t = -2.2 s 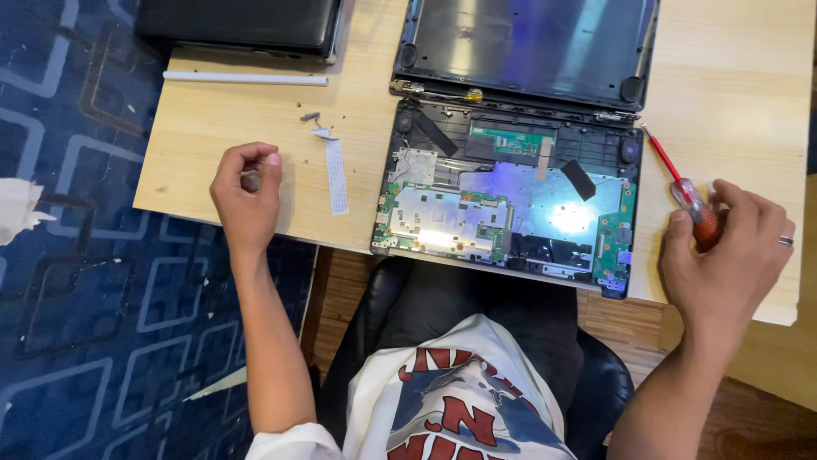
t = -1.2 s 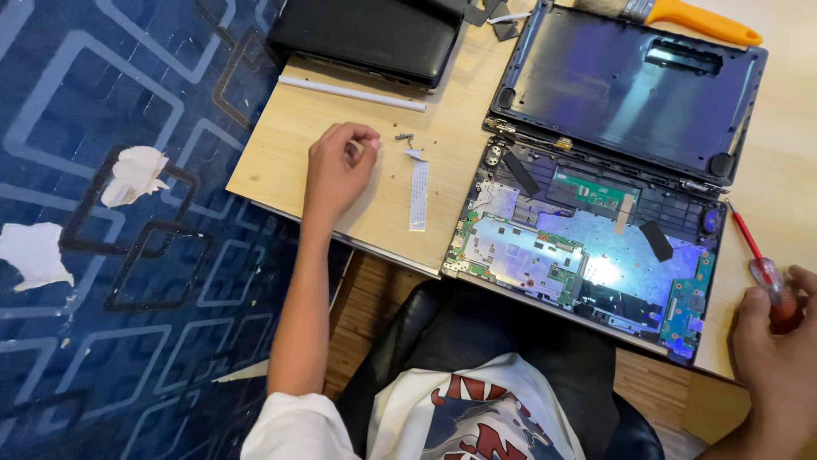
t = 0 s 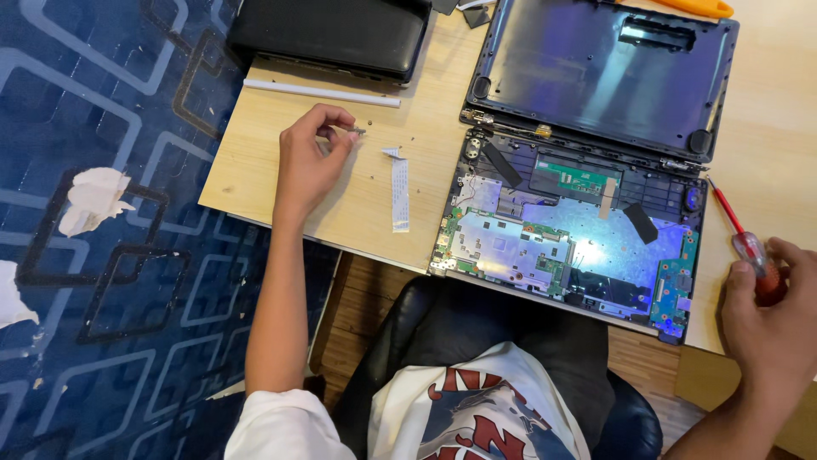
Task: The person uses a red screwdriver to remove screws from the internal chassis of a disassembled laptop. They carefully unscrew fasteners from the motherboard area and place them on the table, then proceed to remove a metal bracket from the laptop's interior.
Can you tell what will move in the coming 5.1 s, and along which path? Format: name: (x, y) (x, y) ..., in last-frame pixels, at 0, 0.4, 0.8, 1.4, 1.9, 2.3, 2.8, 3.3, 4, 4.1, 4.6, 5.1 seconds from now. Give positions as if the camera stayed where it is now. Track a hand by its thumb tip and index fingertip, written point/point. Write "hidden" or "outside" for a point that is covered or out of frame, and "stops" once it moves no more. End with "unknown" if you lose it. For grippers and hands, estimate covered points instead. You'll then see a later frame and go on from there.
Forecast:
red screwdriver: (746, 244) (745, 243) (744, 242) (746, 242) (748, 242) (747, 240) (744, 243) (741, 243) (745, 242) (748, 242) (758, 244) (762, 249)
white ribbon cable: (400, 192) (400, 192) (400, 192) (400, 192) (400, 192) (400, 192) (400, 192) (400, 192) (321, 126) (308, 103) (318, 135) (346, 121)
left hand: (354, 135)/(353, 125) (350, 130)/(357, 124) (351, 131)/(354, 128) (332, 133)/(341, 125) (354, 136)/(360, 130) (351, 133)/(352, 135) (339, 138)/(345, 129) (368, 167)/(365, 150) (312, 133)/(315, 117) (306, 133)/(309, 119) (298, 144)/(291, 157) (289, 144)/(284, 158)
right hand: (743, 266)/(770, 246) (744, 266)/(771, 241) (746, 268)/(772, 243) (745, 267)/(769, 245) (746, 267)/(772, 242) (747, 266)/(772, 241) (745, 266)/(766, 243) (743, 267)/(764, 243) (748, 266)/(766, 242) (747, 265)/(771, 243) (759, 271)/(785, 245) (761, 273)/(787, 250)

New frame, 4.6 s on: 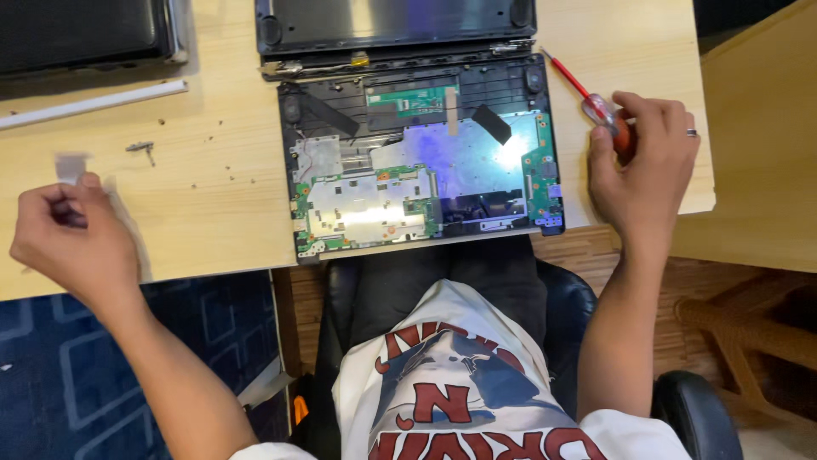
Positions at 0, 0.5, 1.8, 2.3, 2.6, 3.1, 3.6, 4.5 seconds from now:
red screwdriver: (594, 107) (598, 112) (619, 171) (651, 176) (636, 146) (622, 183) (623, 188) (618, 202)
white ribbon cable: (70, 169) (84, 139) (112, 158) stops
right hand: (602, 134)/(616, 99) (603, 136)/(618, 104) (630, 171)/(621, 180) (667, 175)/(647, 182) (649, 148)/(630, 156) (626, 182)/(627, 185) (631, 187)/(627, 188) (629, 205)/(625, 203)

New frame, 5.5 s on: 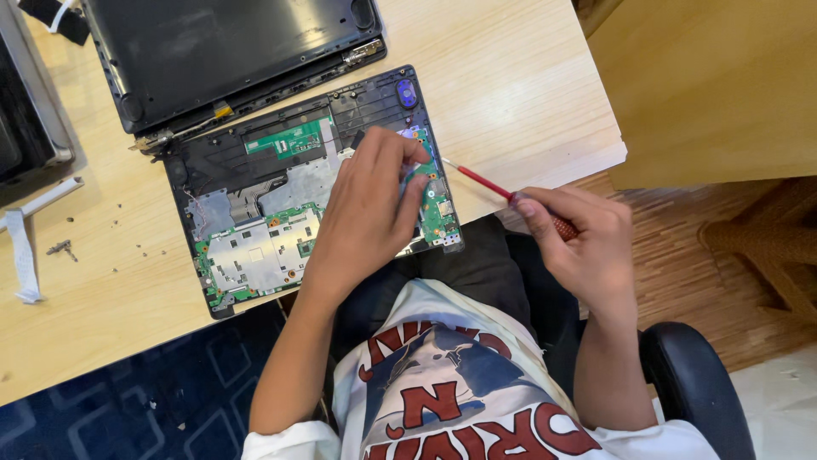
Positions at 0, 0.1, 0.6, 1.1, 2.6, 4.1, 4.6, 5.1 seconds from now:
red screwdriver: (513, 198) (531, 186) (548, 167) (543, 100) (446, 134) (454, 155) (445, 148) (446, 143)
left hand: (421, 182)/(426, 166) (430, 194)/(428, 180) (417, 178)/(411, 181) (398, 192)/(400, 177) (403, 185)/(407, 164) (418, 175)/(417, 177) (414, 179)/(411, 181) (412, 181)/(405, 182)
right hand: (521, 202)/(515, 197) (538, 191)/(532, 188) (564, 169)/(546, 168) (550, 114)/(539, 113) (454, 147)/(457, 144) (461, 168)/(466, 159) (436, 196)/(466, 135) (440, 188)/(459, 132)

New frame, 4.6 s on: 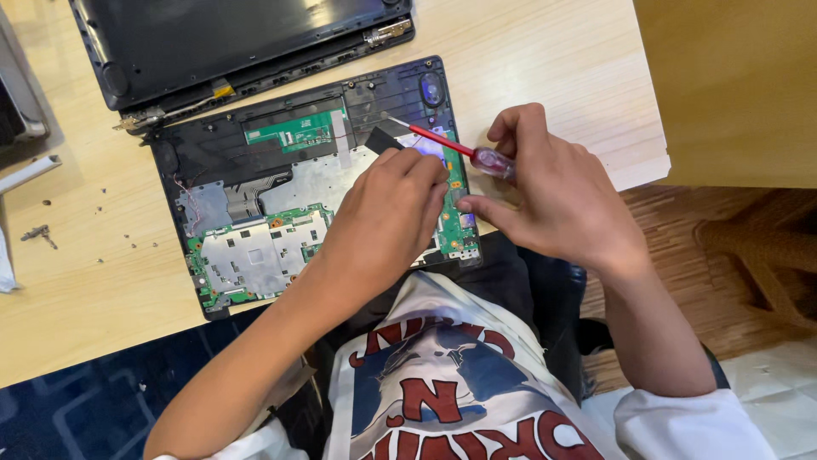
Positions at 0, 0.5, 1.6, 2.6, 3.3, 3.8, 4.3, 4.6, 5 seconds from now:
red screwdriver: (477, 156) (479, 150) (469, 145) (495, 138) (535, 125) (536, 124) (512, 153) (586, 100) (627, 67)
left hand: (441, 189)/(438, 190) (438, 190)/(430, 190) (406, 212)/(432, 190) (415, 195)/(437, 198) (403, 186)/(442, 164) (407, 197)/(445, 150) (436, 192)/(448, 142) (431, 185)/(446, 149) (422, 180)/(448, 157)
right hand: (463, 208)/(502, 143) (469, 200)/(494, 138) (473, 204)/(501, 143) (480, 188)/(505, 148) (510, 139)/(547, 127) (513, 138)/(540, 122) (503, 154)/(482, 124) (532, 125)/(524, 105) (604, 92)/(609, 62)

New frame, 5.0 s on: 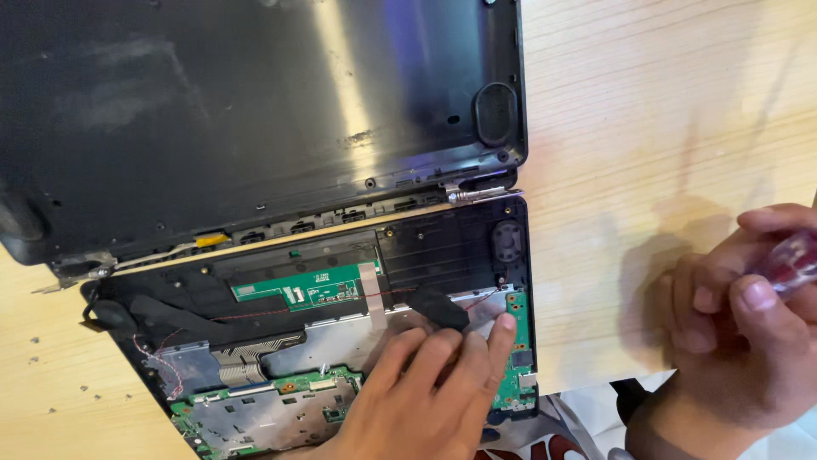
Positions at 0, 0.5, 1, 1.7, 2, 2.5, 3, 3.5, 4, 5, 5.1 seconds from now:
red screwdriver: (789, 262) (792, 251) (705, 242) (674, 239) (668, 232) (691, 269) (681, 266) (681, 260) (676, 260) (654, 211) (656, 206)
left hand: (479, 371)/(507, 320) (469, 421)/(478, 348) outside outside outside (516, 369)/(542, 380) (486, 389)/(537, 389) (521, 403)/(542, 389) (496, 348)/(499, 353) outside outside
right hand: (748, 293)/(752, 224) (721, 275)/(747, 230) (697, 281)/(735, 227) (664, 281)/(676, 237) (659, 275)/(675, 233) (683, 304)/(700, 263) (675, 298)/(694, 261) (672, 295)/(693, 256) (668, 295)/(685, 255) (649, 250)/(656, 209) (648, 249)/(661, 204)

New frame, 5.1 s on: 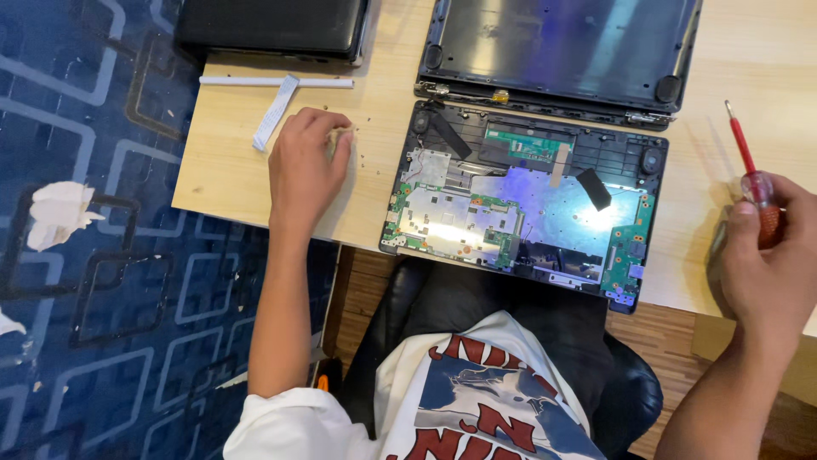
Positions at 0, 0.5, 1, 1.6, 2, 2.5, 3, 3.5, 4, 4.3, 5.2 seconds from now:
red screwdriver: (753, 179) (684, 242) (613, 316) (649, 322) (665, 319) (712, 308) (757, 274) (730, 255) (721, 252) (717, 252) (683, 237)
tiny screw: hidden hidden (536, 244) (574, 247) (590, 249) (626, 240) (652, 241) hidden hidden hidden hidden
left hand: (346, 135)/(348, 130) (435, 166)/(436, 164) (533, 243)/(535, 243) (571, 240)/(564, 243) (591, 240)/(582, 248) (584, 224)/(594, 217) (622, 296)/(624, 259) (624, 295)/(627, 257) (624, 295)/(624, 256) (623, 292)/(624, 250) (645, 256)/(651, 236)
right hand: (745, 208)/(756, 184) (684, 257)/(693, 227) (620, 327)/(629, 300) (653, 337)/(662, 304) (669, 336)/(681, 304) (703, 330)/(733, 296) (771, 298)/(775, 281) (738, 263)/(760, 268) (742, 263)/(749, 258) (739, 262)/(751, 263) (712, 259)/(725, 214)

